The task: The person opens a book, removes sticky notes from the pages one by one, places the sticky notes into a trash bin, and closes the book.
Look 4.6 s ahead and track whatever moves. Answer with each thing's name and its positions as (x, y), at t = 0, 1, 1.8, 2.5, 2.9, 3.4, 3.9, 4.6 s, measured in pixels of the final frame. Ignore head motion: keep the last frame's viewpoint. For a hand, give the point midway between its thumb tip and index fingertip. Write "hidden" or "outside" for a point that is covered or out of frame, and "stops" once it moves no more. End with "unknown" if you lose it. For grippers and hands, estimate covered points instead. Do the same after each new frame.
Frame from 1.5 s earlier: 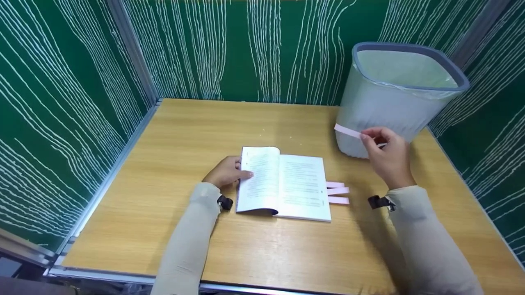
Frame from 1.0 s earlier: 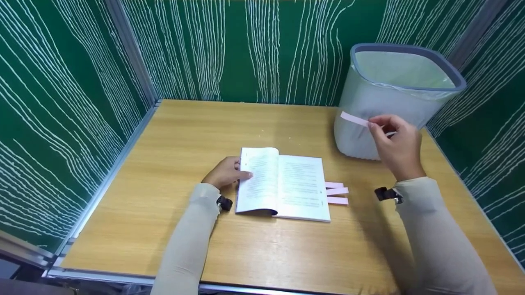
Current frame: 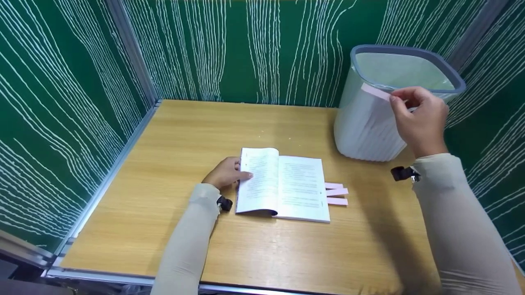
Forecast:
pink sticky strip: (377, 92) (395, 74) (395, 74) (392, 76) (390, 76) (390, 77) hidden hidden
right hand: (401, 93) (419, 73) (419, 71) (415, 72) stops

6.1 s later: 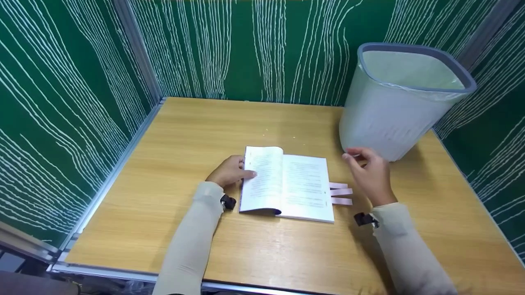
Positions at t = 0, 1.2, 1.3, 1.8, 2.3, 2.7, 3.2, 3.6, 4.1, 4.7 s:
left hand: (266, 169) (266, 169) (266, 169) (266, 169) (266, 169) (266, 169) (266, 169) (259, 167) (262, 154) (267, 168)
right hand: (356, 151) (343, 179) (344, 179) (343, 180) (343, 176) (327, 186) (298, 193) (287, 196) (285, 200) (291, 201)

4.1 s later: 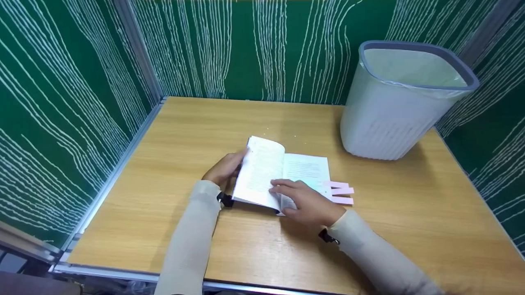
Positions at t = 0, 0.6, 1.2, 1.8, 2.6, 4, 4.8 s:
green square sticky note: (301, 193) (301, 193) (301, 193) (303, 194) (304, 192) (311, 185) (313, 182)
left hand: (264, 153) (268, 167) stops
right hand: (286, 199) (293, 200) (306, 196) (308, 195) (312, 190) (327, 177) (331, 173)

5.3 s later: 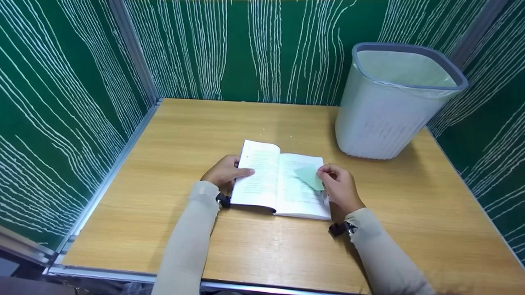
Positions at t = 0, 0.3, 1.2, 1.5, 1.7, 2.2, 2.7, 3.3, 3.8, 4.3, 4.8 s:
green square sticky note: (310, 178) (312, 176) (316, 172) (317, 171) (317, 171) (326, 170) (336, 161) (348, 143) (363, 124) (372, 108) (384, 93)
right hand: (329, 170) (331, 168) (337, 164) (339, 163) (340, 163) (349, 162) (360, 156) (373, 138) (389, 119) (398, 102) (410, 88)

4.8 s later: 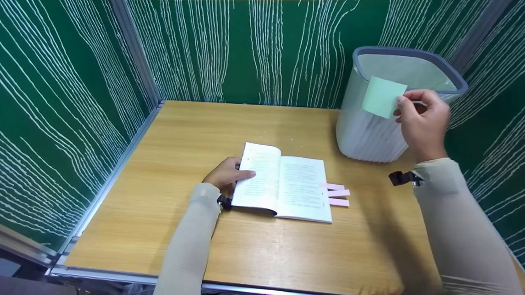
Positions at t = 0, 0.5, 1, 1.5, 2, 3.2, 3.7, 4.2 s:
green square sticky note: (384, 98) (396, 79) (403, 70) (412, 66) (415, 65) hidden hidden hidden
right hand: (410, 93) (423, 77) (427, 72) (435, 65) (438, 66) (416, 88) (397, 111) (376, 134)

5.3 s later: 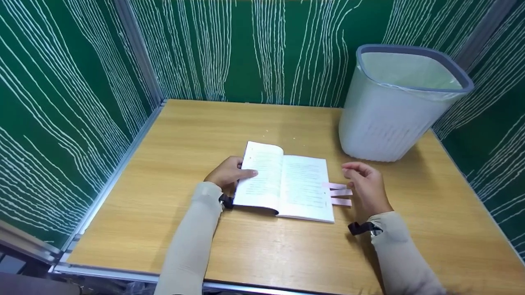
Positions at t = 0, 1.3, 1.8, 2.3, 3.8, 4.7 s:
right hand: (354, 165) (345, 182) (346, 186) (348, 186) (352, 179) (352, 180)

